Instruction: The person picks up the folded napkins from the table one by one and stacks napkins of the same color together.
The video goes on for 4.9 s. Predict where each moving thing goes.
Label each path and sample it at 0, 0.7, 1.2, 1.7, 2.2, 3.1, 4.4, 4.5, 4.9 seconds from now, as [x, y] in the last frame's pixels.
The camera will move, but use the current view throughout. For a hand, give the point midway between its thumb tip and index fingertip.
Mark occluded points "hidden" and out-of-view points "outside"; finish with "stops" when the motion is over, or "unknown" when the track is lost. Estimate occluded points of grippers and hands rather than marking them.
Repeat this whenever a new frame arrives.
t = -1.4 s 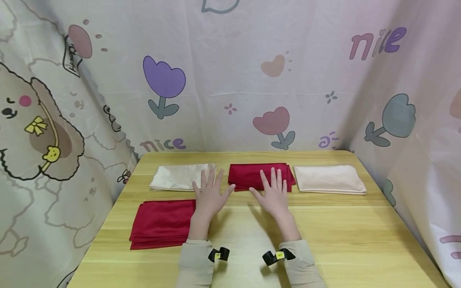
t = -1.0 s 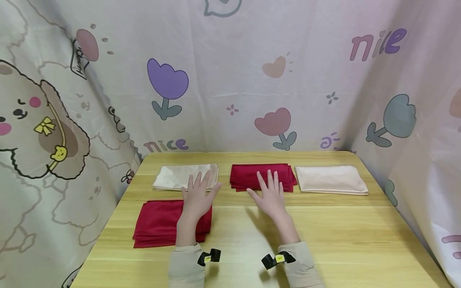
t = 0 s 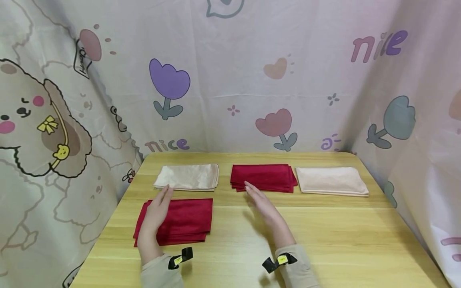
left hand: [162, 188] [132, 196] [116, 205] [121, 210] [127, 207] [124, 207] [136, 204] [140, 205] [151, 213]
right hand: [242, 186] [229, 197] [221, 203] unknown

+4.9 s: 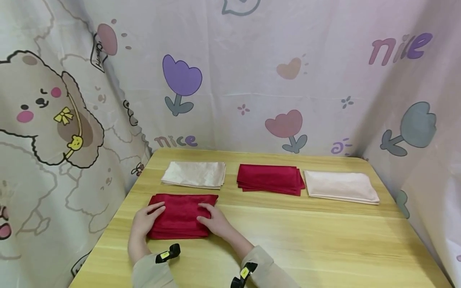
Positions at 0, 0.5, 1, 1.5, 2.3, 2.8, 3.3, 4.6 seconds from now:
folded red napkin: [181, 215] [184, 214] [186, 211] [188, 208] [192, 205] [198, 202] [203, 199] [225, 196]
left hand: [157, 207] [159, 205] [160, 202] [161, 199] [165, 198] [170, 196] [175, 195] [197, 194]
right hand: [192, 213] [194, 215] [199, 212] [204, 208] [210, 203] [215, 201] [220, 198] [244, 198]

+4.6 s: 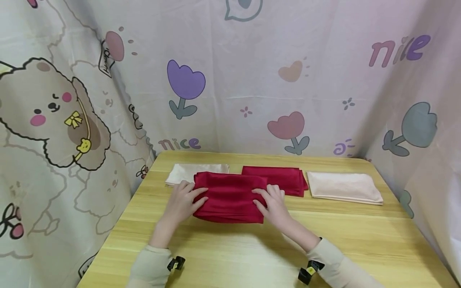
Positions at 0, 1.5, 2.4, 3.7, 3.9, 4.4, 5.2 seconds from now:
folded red napkin: [230, 197] [254, 194] [262, 189] [268, 180] [269, 177] [271, 173] [274, 172]
left hand: [202, 195] [226, 194] [234, 189] [243, 179] [245, 177] [247, 173] [252, 170]
right hand: [248, 198] [272, 198] [279, 193] [286, 181] [287, 177] [288, 174] [291, 171]

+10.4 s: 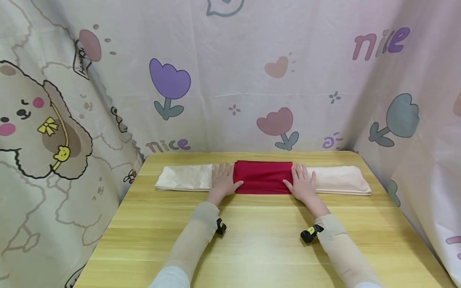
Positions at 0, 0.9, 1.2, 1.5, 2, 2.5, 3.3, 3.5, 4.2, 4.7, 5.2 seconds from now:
left hand: [233, 173] [222, 174] [214, 173] [200, 175] [174, 174] [155, 173] [136, 174] [134, 174] [136, 172] [145, 169] [147, 169]
right hand: [285, 174] [290, 176] [289, 177] [284, 176] [270, 177] [253, 176] [237, 170] [235, 169] [226, 169] [221, 168] [219, 167]

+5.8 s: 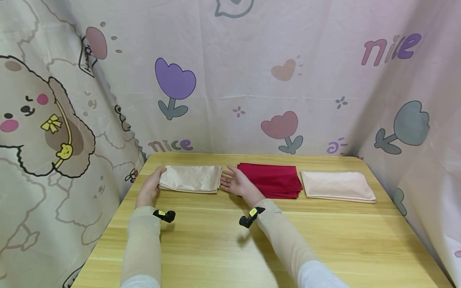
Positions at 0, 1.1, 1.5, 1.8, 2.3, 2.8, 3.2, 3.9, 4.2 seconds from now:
left hand: [156, 167] [156, 169] [157, 169] [160, 171] [161, 172] [162, 173] stops
right hand: [219, 169] [214, 166] [213, 164] [208, 166] [205, 168] [202, 174] stops

